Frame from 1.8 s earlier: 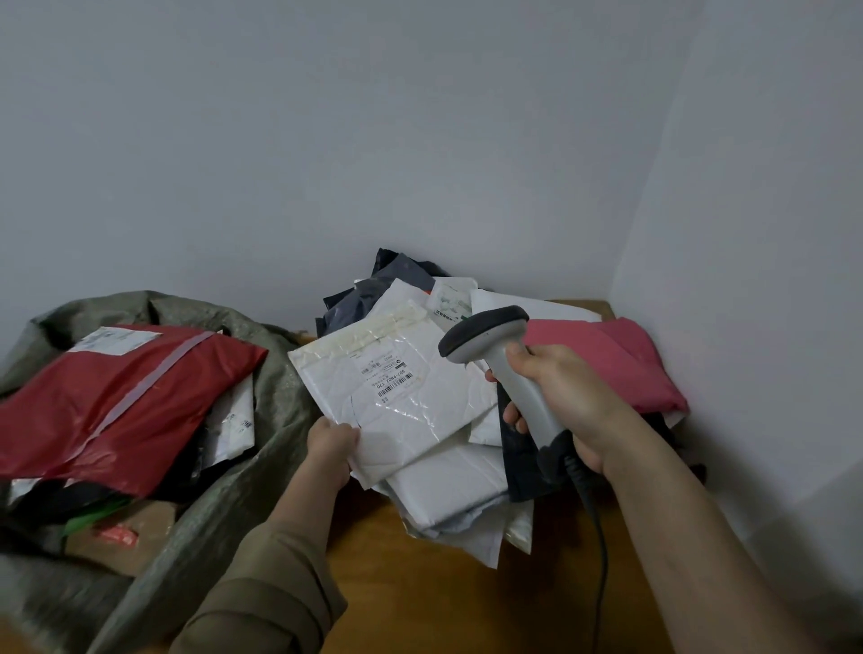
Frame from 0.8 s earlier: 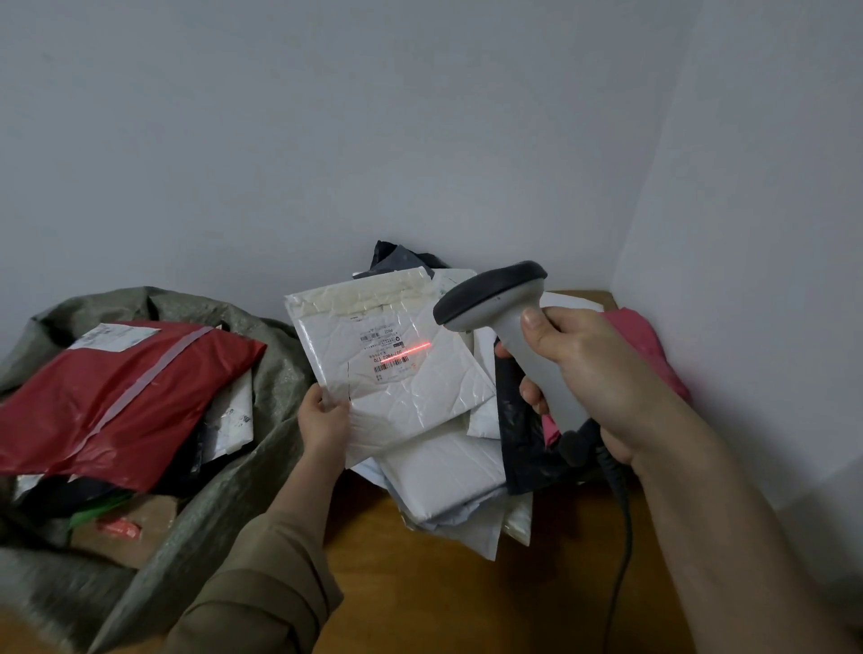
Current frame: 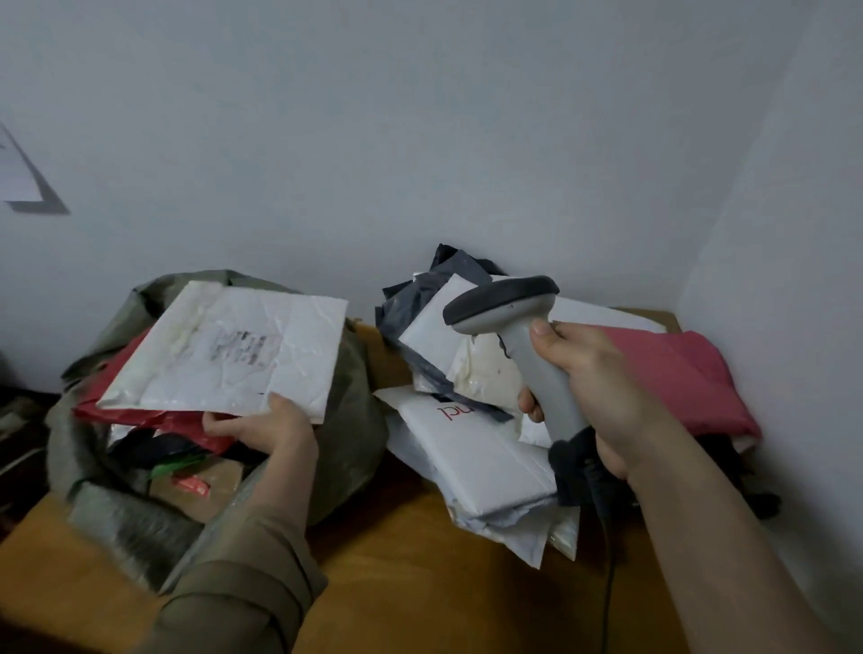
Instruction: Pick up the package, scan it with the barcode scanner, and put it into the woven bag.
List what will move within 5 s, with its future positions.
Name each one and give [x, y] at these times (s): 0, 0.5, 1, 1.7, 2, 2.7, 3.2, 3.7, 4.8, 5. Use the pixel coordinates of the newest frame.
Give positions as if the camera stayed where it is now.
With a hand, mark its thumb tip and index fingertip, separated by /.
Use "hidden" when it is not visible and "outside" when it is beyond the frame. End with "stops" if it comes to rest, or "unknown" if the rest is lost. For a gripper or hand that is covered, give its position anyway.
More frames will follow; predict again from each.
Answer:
gray handheld barcode scanner: [526, 344] [467, 357] [617, 342] [784, 373] [819, 357] [695, 366] [682, 367] [679, 369] [648, 357] [666, 345]
large white bubble mailer: [232, 351] [202, 356] [211, 352] stops
pink plastic mailer: [667, 380] [667, 380] [667, 380] [644, 362] [644, 290] [552, 367] [539, 370] [553, 408] [548, 364] [558, 343]
left hand: [271, 394]/[214, 411] [255, 379]/[189, 396] [403, 364]/[400, 352] [625, 422]/[658, 385] [603, 338]/[603, 298] [475, 410]/[475, 402] [522, 420]/[508, 434] [503, 378]/[482, 399] [511, 415]/[508, 409] [511, 402]/[510, 388]
right hand: [527, 321]/[510, 359] [467, 330]/[450, 362] [623, 317]/[598, 341] [797, 353]/[758, 364] [836, 338]/[797, 343] [708, 341]/[672, 364] [693, 339]/[662, 364] [690, 345]/[662, 367] [656, 328]/[625, 352] [677, 319]/[640, 346]

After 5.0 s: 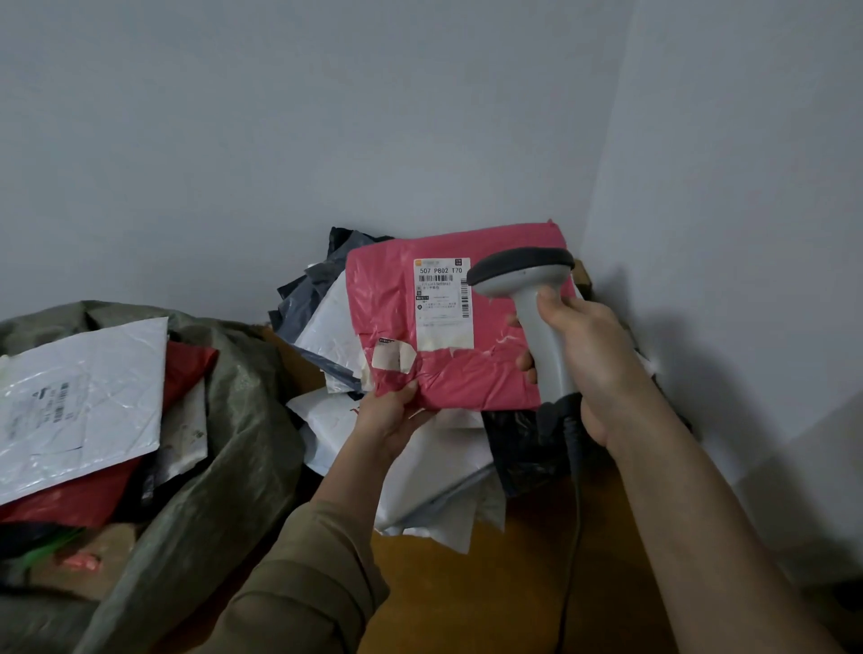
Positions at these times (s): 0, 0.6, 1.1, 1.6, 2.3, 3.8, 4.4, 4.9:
gray handheld barcode scanner: [535, 313] [568, 294] [615, 288] [516, 319] [16, 503] [208, 425] outside [46, 166]
pink plastic mailer: [456, 318] [441, 314] [434, 326] [370, 331] outside [45, 383] stops
green woven bag: [148, 485] [148, 485] [148, 485] [148, 485] [148, 485] [100, 491] outside outside
left hand: [418, 390]/[417, 375] [410, 387]/[400, 371] [406, 398]/[396, 385] [357, 423]/[349, 409] outside outside outside outside
right hand: [539, 284]/[512, 317] [578, 264]/[541, 304] [628, 243]/[582, 299] [521, 287]/[493, 330] [5, 470]/outside [174, 442]/[220, 433] [18, 236]/[20, 202] [50, 215]/[65, 176]

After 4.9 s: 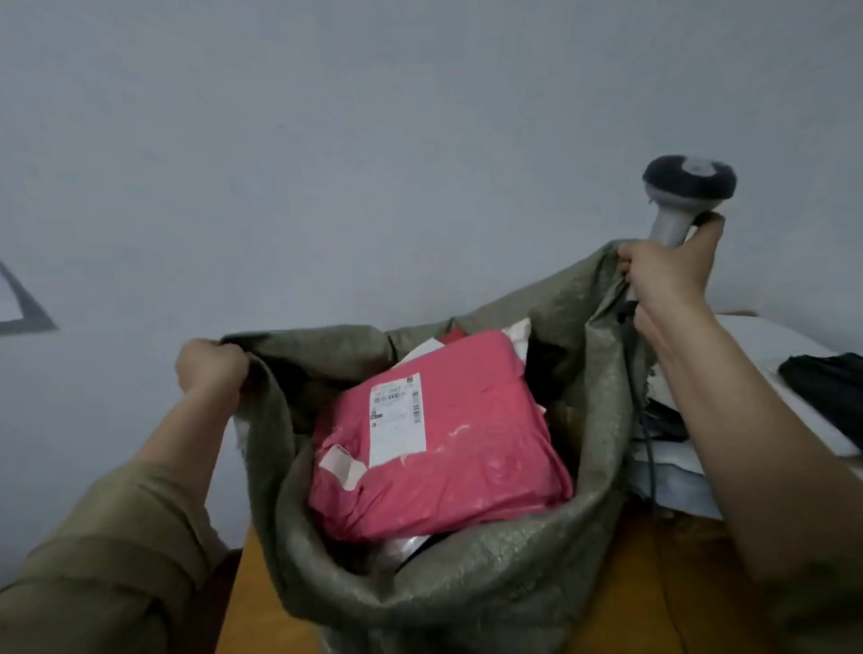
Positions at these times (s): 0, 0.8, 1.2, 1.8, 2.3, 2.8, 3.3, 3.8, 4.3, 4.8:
gray handheld barcode scanner: [678, 209] [577, 280] [566, 331] [600, 260] [617, 418] [653, 517] [702, 502] outside outside outside
green woven bag: [438, 472] [464, 495] [461, 483] [446, 432] [452, 494] [452, 522] [417, 580] [415, 465] stops
black plastic mailer: [829, 388] [829, 388] [829, 388] [829, 388] [829, 388] [829, 388] [829, 388] [829, 388] [829, 388] outside
left hand: [228, 359]/[232, 366] [324, 369]/[332, 323] [347, 383]/[347, 387] [284, 303]/[254, 292] [394, 458]/[298, 439] [375, 618]/[337, 602] [221, 588]/[205, 566] [472, 538]/[432, 479] outside outside
right hand: [634, 252]/[675, 218] [574, 315]/[584, 288] [568, 364]/[574, 325] [583, 279]/[603, 267] [585, 445]/[627, 423] [637, 550]/[662, 522] [673, 545]/[715, 500] outside outside outside

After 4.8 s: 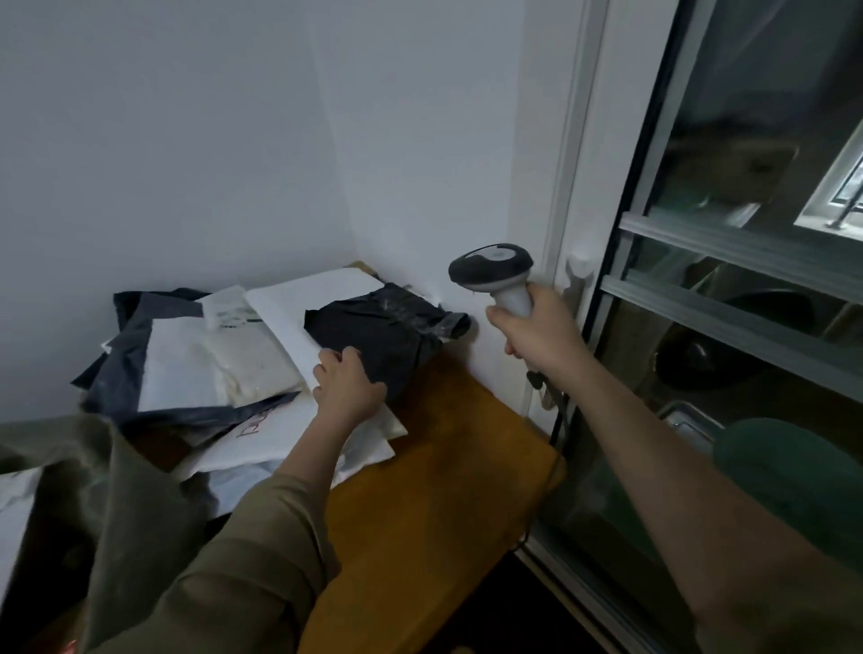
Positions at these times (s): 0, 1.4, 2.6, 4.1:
gray handheld barcode scanner: [506, 286] [337, 267] [318, 333] [282, 286]
white mailer with teal label: hidden [279, 358] [252, 334] [227, 365]
small white mailer with yellow-marked label: hidden hidden [188, 316] [184, 354]
black plastic mailer: [382, 330] [296, 409] [225, 414] [225, 414]
left hand: [377, 384]/[356, 354] [251, 412]/[257, 405] [282, 358]/[287, 366] [252, 410]/[239, 403]
right hand: [491, 305]/[496, 306] [328, 281]/[332, 276] [306, 359]/[313, 347] [274, 262]/[282, 296]

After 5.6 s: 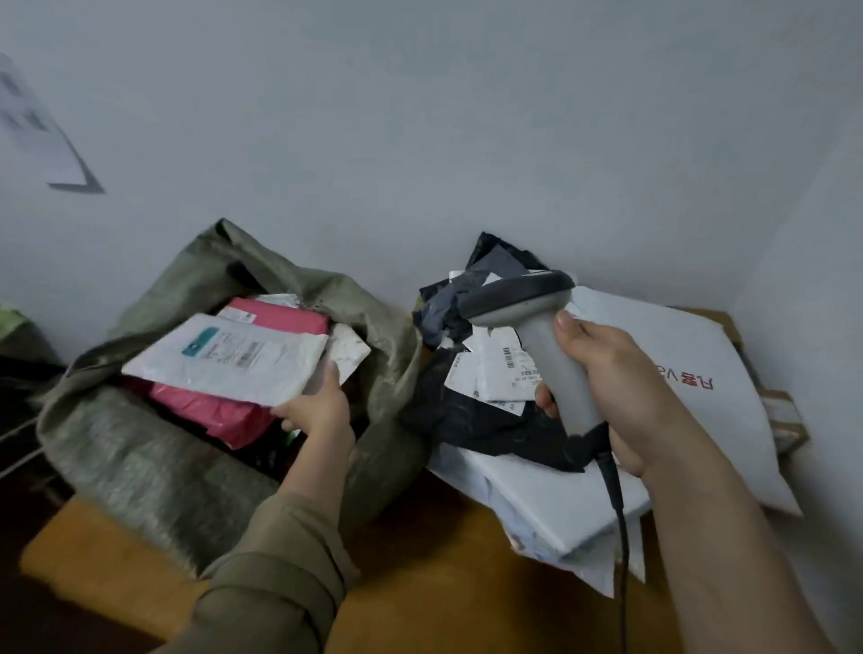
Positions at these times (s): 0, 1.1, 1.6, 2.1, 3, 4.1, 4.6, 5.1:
gray handheld barcode scanner: [539, 337] [679, 326] [658, 346] [619, 372] [635, 376] [690, 364] [699, 369] [610, 367]
white mailer with teal label: [229, 357] [250, 376] stops
small white mailer with yellow-marked label: [499, 367] [569, 322] [553, 397] [550, 399] [531, 389] [527, 405] [526, 409] [313, 351]
left hand: [328, 363]/[287, 408] [510, 364]/[513, 352] [506, 362]/[461, 373] [501, 431]/[491, 424] [490, 404]/[490, 388] [486, 418]/[483, 417] [486, 425]/[488, 419] [319, 371]/[304, 385]
right hand: [552, 309]/[529, 342] [698, 303]/[659, 325] [676, 324]/[641, 346] [627, 346]/[603, 369] [649, 351]/[619, 376] [708, 333]/[666, 378] [717, 336]/[671, 381] [631, 340]/[600, 382]

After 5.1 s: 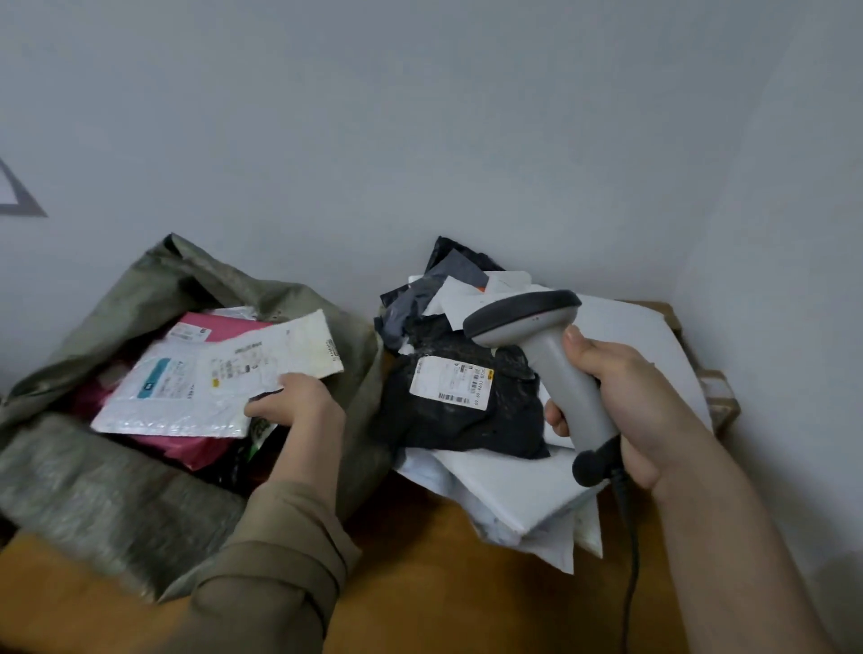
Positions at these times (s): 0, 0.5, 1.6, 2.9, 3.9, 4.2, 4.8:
gray handheld barcode scanner: [543, 351] [562, 345] [615, 340] [618, 363] [609, 358] [611, 361] [595, 343]
small white mailer with yellow-marked label: [270, 359] [230, 361] stops
black plastic mailer: [461, 398] [461, 398] [506, 344] [557, 375] [527, 357] [522, 367] [479, 330]
left hand: [277, 379]/[263, 395] [281, 378]/[278, 377] [466, 353]/[471, 356] [483, 382]/[486, 404] [460, 396]/[464, 393] [454, 392]/[453, 382] [420, 380]/[421, 370]
right hand: [559, 324]/[536, 365] [572, 316]/[541, 345] [630, 316]/[596, 337] [628, 337]/[599, 365] [620, 335]/[596, 357] [620, 337]/[597, 359] [610, 315]/[575, 338]

